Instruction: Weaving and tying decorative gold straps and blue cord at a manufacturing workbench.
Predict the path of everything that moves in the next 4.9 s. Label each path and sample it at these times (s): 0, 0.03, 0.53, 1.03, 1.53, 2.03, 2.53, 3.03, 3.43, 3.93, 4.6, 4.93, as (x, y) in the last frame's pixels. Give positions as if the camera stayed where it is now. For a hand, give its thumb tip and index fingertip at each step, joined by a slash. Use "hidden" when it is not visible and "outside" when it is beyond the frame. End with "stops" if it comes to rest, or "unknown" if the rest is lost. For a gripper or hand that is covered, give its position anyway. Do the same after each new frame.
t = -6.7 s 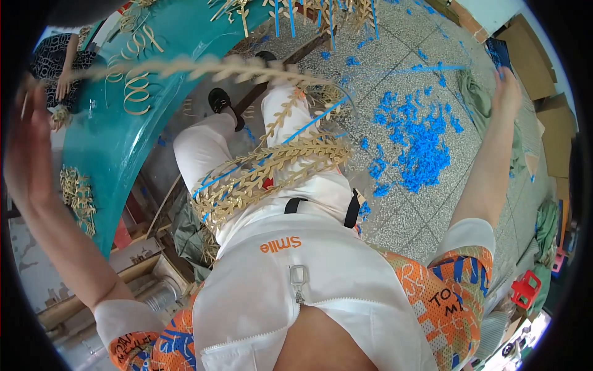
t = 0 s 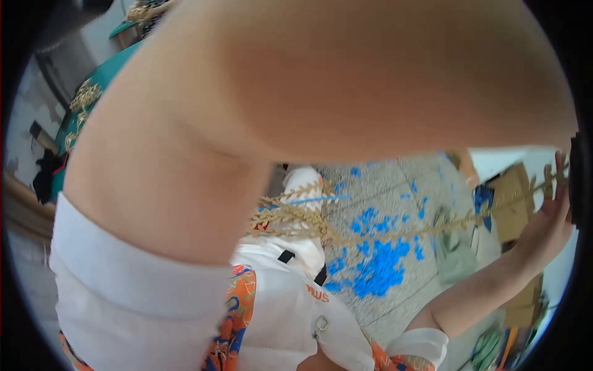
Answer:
gold leaf-patterned trim: (445, 228) (450, 225) (491, 221) (488, 202) (394, 189) (385, 193) (393, 176) (390, 172) (389, 168) (392, 167) (396, 167) (401, 168)
coiled gold strap: hidden hidden (212, 84) (215, 84) (383, 145) (400, 126) (410, 143) (424, 152) (432, 153) stops
right hand: (568, 191)/(564, 166) (572, 180)/(567, 159) (550, 202)/(547, 195) (525, 185)/(523, 181) (411, 184)/(411, 178) (391, 192)/(392, 190) (393, 183)/(393, 183) (380, 184)/(390, 178) (375, 191)/(390, 180) (387, 190)/(402, 181) (392, 183)/(398, 179) (406, 188)/(417, 177)

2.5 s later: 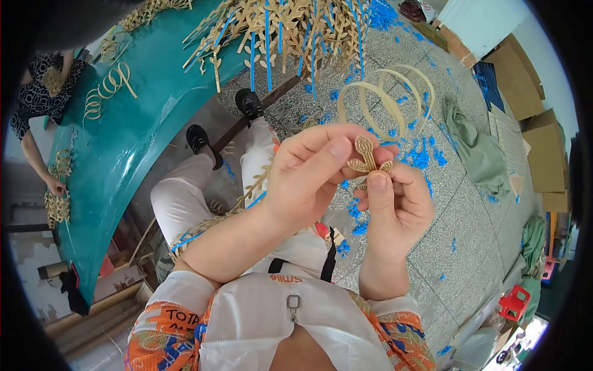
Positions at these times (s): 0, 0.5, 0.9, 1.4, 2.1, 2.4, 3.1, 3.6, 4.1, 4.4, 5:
gold leaf-patterned trim: (371, 167) (362, 168) (356, 164) (362, 164) (373, 151) (384, 145) (382, 149) (369, 186) (379, 152) (376, 140) (370, 143)
coiled gold strap: (385, 102) (422, 123) (442, 130) (448, 130) (445, 116) (447, 116) (479, 113) (482, 146) (464, 114) (469, 105) (441, 78)
left hand: (341, 146)/(366, 138) (341, 145)/(361, 139) (322, 116)/(354, 113) (319, 110)/(358, 107) (330, 93)/(365, 91) (385, 136)/(390, 135) (326, 55)/(383, 68) (287, 78)/(359, 91) (323, 86)/(368, 87) (365, 132)/(383, 128) (304, 78)/(342, 73)
right hand: (376, 177)/(377, 170) (353, 186)/(368, 171) (349, 195)/(370, 168) (368, 191)/(391, 167) (374, 176)/(382, 164) (402, 173)/(417, 141) (384, 199)/(395, 174) (393, 200)/(411, 171) (387, 188)/(394, 172) (375, 184)/(398, 157) (390, 195)/(412, 167)

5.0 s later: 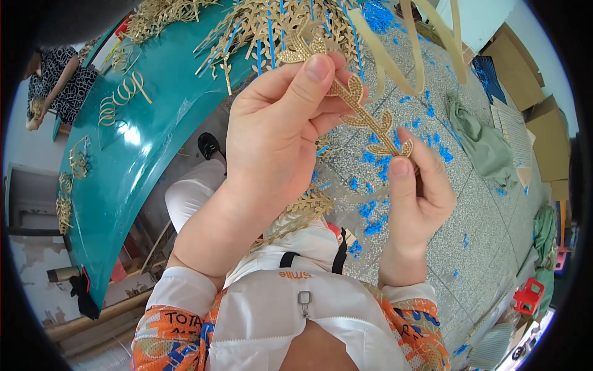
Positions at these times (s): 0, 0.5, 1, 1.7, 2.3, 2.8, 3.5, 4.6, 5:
gold leaf-patterned trim: (361, 113) (355, 130) (352, 158) (348, 117) (340, 152) (362, 133) (341, 114) (351, 174) (344, 170)
coiled gold strap: (408, 51) (415, 70) (421, 103) (385, 53) (419, 91) (427, 82) (390, 53) (392, 109) (384, 100)
left hand: (302, 62)/(332, 59) (281, 67)/(327, 67) (286, 69)/(335, 83) (299, 58)/(331, 67) (261, 64)/(304, 78) (296, 68)/(357, 77) (286, 71)/(325, 69) (250, 102)/(292, 108) (237, 95)/(272, 97)
right hand: (387, 163)/(403, 135) (388, 164)/(403, 130) (390, 167)/(398, 138) (375, 174)/(374, 142) (395, 173)/(409, 135) (394, 173)/(395, 149) (388, 198)/(392, 162) (426, 176)/(431, 148) (416, 220)/(427, 192)

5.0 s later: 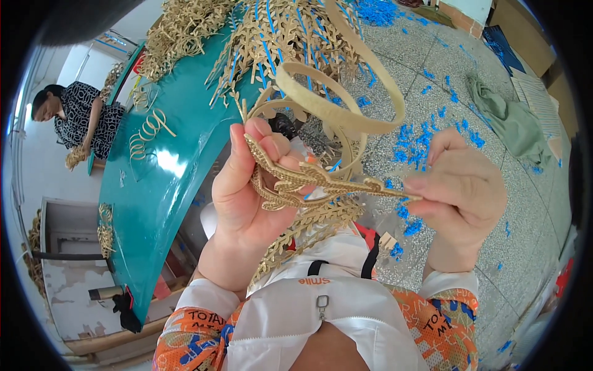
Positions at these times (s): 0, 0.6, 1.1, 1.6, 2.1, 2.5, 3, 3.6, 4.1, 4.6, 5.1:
gold leaf-patterned trim: (310, 178) (312, 213) (308, 154) (342, 157) (357, 170) (355, 181) (354, 187) (351, 188) (345, 160) (342, 183) (346, 194)
coiled gold strap: (338, 102) (351, 138) (347, 91) (339, 122) (319, 137) (308, 148) (312, 160) (325, 148) (320, 132) (316, 159) (310, 193)
left hand: (217, 129)/(238, 127) (236, 139)/(258, 145) (248, 109)/(297, 120) (343, 173)/(347, 149) (325, 191)/(330, 180) (310, 202)/(314, 187) (311, 222)/(318, 200) (306, 213)/(317, 201) (321, 182)/(320, 156) (302, 209)/(305, 197) (288, 227)/(295, 222)
right hand: (405, 219)/(413, 186) (400, 190)/(389, 154) (383, 158)/(379, 144) (374, 163)/(378, 156) (431, 140)/(379, 129) (438, 137)/(382, 124) (401, 156)/(388, 136) (381, 127)/(358, 121) (355, 123)/(348, 111) (407, 145)/(374, 126) (367, 145)/(336, 140)

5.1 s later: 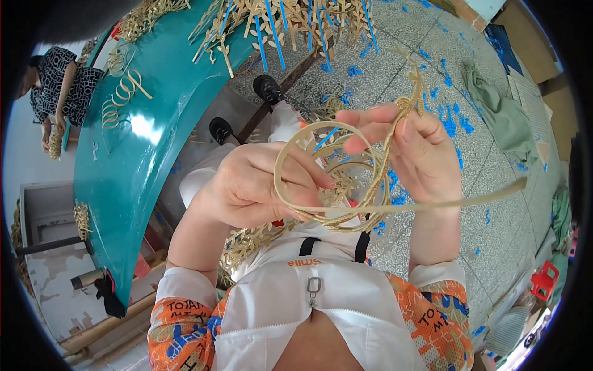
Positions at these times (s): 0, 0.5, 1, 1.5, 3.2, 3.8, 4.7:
gold leaf-patterned trim: (378, 181) (383, 113) (379, 122) (357, 160) (360, 154) (364, 148) (370, 156)
coiled gold strap: (334, 176) (322, 124) (309, 114) (302, 134) (319, 137) (321, 134) (336, 137)
left hand: (303, 216)/(313, 210) (310, 175)/(311, 137) (330, 186)/(325, 160) (316, 172)/(318, 158) (312, 200)/(315, 181) (304, 204)/(317, 182) (327, 174)/(331, 163)
right hand: (405, 127)/(368, 114) (378, 122)/(367, 112) (354, 129)/(350, 113) (428, 160)/(407, 110) (405, 117)/(387, 113) (370, 146)/(348, 134) (444, 146)/(416, 88)

